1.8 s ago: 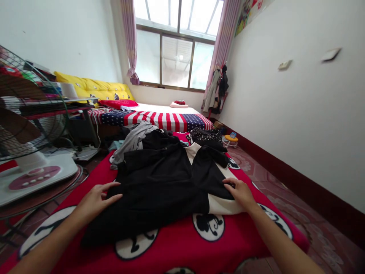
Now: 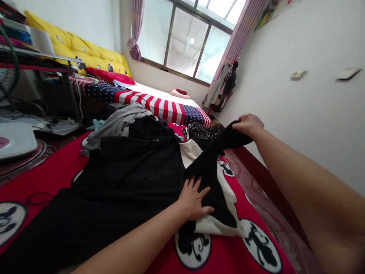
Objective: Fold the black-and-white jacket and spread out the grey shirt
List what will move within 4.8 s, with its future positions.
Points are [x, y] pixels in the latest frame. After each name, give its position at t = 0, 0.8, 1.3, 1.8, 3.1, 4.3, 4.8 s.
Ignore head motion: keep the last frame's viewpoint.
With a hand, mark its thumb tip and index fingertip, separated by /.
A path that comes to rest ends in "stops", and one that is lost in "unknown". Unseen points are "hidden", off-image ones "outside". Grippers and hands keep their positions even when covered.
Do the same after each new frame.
black-and-white jacket: [143, 186] [152, 189] [149, 189] [153, 185] [151, 178] [162, 182] [153, 175]
left hand: [217, 213]/[212, 188] [89, 162]/[119, 159] [94, 183]/[95, 179] [145, 178]/[147, 163] [157, 201]/[164, 183] [185, 163]/[189, 159] [170, 195]/[180, 183]
right hand: [233, 124]/[237, 127] [183, 152]/[180, 138] [215, 196]/[212, 195] [186, 175]/[185, 165] [195, 218]/[190, 216] [206, 213]/[201, 200] [212, 191]/[213, 186]

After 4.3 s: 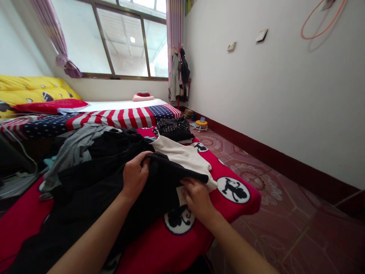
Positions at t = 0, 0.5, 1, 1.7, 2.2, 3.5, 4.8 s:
black-and-white jacket: [134, 183] [129, 182] [132, 187] [130, 189] [130, 191] [129, 191] [133, 190]
left hand: [149, 157]/[153, 153] [150, 191]/[156, 176] [91, 196]/[111, 179] [136, 183]/[145, 177] [161, 183]/[160, 171] [83, 212]/[70, 215] [123, 198]/[121, 185]
right hand: [184, 189]/[178, 181] [189, 170]/[189, 166] [193, 169]/[189, 165] [184, 165]/[184, 163] [189, 169]/[189, 168] [163, 170]/[167, 168] [149, 182]/[151, 171]

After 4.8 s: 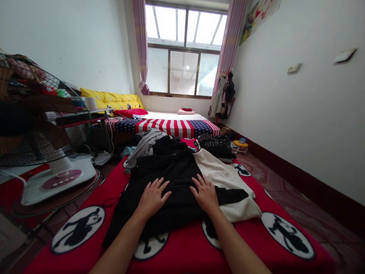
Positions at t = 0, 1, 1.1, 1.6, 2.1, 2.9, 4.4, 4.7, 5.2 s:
black-and-white jacket: [180, 186] [180, 186] [180, 186] [180, 186] [180, 186] [173, 176] [181, 192] stops
right hand: [191, 187]/[192, 178] [192, 186]/[192, 178] [192, 186]/[192, 178] [192, 186]/[193, 179] [192, 187]/[193, 179] [178, 139]/[177, 141] [217, 184]/[218, 189] [214, 164]/[216, 165] [207, 164]/[212, 167]

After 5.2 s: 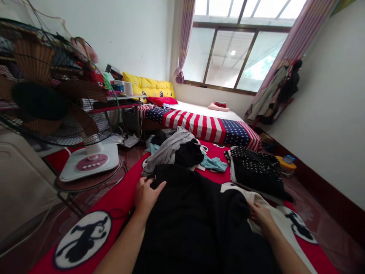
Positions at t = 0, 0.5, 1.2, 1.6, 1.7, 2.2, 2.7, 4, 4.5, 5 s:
black-and-white jacket: [197, 228] [194, 236] [195, 236] [196, 238] [196, 239] [195, 239] [195, 237] [200, 250] [197, 244] [193, 238]
left hand: [164, 182]/[157, 181] [143, 167]/[143, 168] [160, 167]/[156, 169] [151, 167]/[150, 165] [153, 170]/[152, 167] [159, 199]/[164, 195] [171, 213]/[180, 207] [162, 219]/[175, 221] [168, 188]/[170, 185] [161, 182]/[159, 175]
right hand: [242, 198]/[248, 204] [260, 199]/[260, 203] [256, 195]/[258, 203] [272, 198]/[268, 198] [264, 200]/[264, 199] [233, 250]/[229, 223] outside/[250, 268] outside/[353, 234] [251, 263]/[241, 242] [253, 209]/[259, 213]

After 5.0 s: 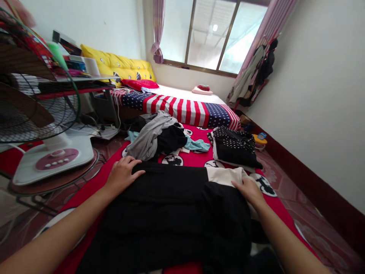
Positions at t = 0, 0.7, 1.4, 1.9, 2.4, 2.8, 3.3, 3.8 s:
black-and-white jacket: [180, 213] [183, 213] [182, 208] [182, 208] [183, 207] [179, 204] [182, 206] [185, 211]
left hand: [143, 169]/[141, 163] [170, 189]/[174, 177] [170, 192]/[173, 180] unknown
right hand: [231, 180]/[236, 182] [230, 172]/[232, 168] outside [186, 235]/[179, 212] [252, 181]/[252, 187] [219, 167]/[222, 174] [229, 177]/[229, 178] [223, 172]/[222, 165]

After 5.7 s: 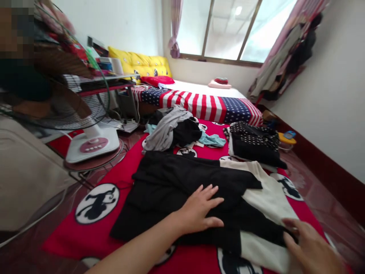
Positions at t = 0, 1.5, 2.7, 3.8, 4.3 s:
black-and-white jacket: [200, 202] [200, 202] [193, 194] [247, 210] [251, 214]
left hand: [225, 223]/[225, 196] [169, 166]/[170, 154] [153, 168]/[154, 164] [262, 207]/[263, 190] [255, 236]/[266, 210]
right hand: [283, 226]/[281, 219] [205, 182]/[204, 169] [140, 205]/[151, 187] [350, 270]/[309, 239] outside

